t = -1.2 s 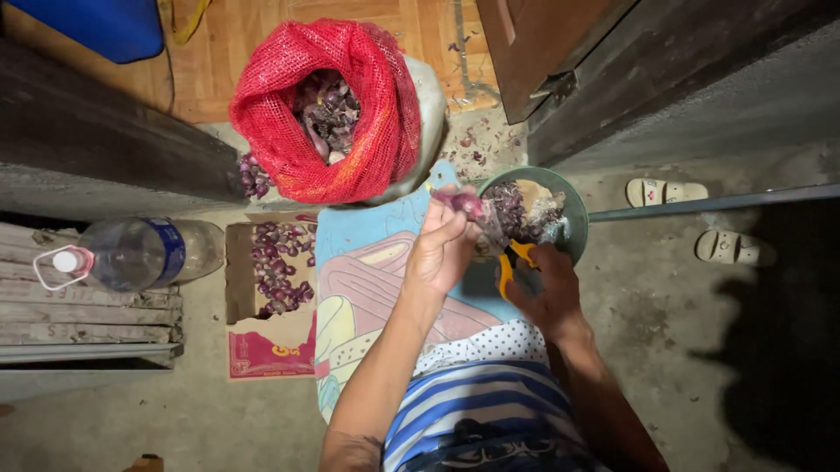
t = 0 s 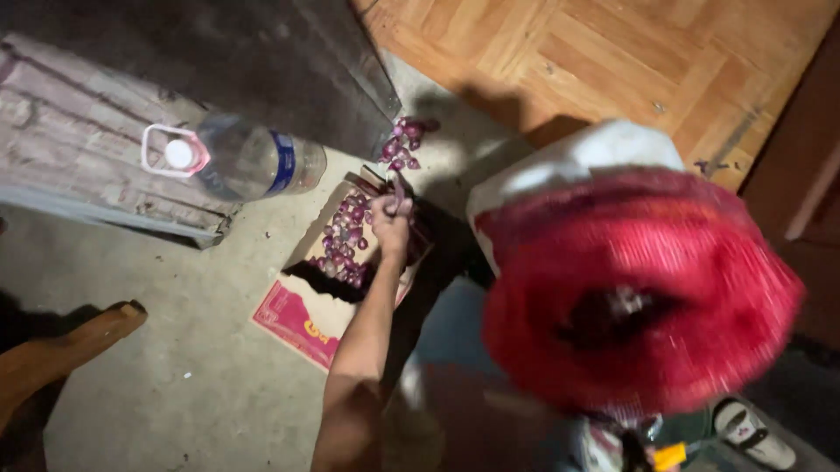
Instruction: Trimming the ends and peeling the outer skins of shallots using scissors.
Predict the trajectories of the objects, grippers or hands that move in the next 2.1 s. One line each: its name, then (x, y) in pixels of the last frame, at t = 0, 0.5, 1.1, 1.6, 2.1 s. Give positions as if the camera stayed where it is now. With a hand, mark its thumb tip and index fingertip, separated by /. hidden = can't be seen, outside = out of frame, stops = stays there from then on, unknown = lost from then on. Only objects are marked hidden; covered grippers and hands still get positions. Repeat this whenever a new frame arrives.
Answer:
yellow-handled scissors: hidden hidden (615, 398) (648, 438) (648, 431)
peeled purple shallot: (392, 207) (387, 145) hidden hidden hidden
left hand: (409, 201)/(397, 198) (410, 154)/(407, 137) (388, 218)/(402, 225) (585, 334)/(603, 321) (562, 312)/(554, 294)

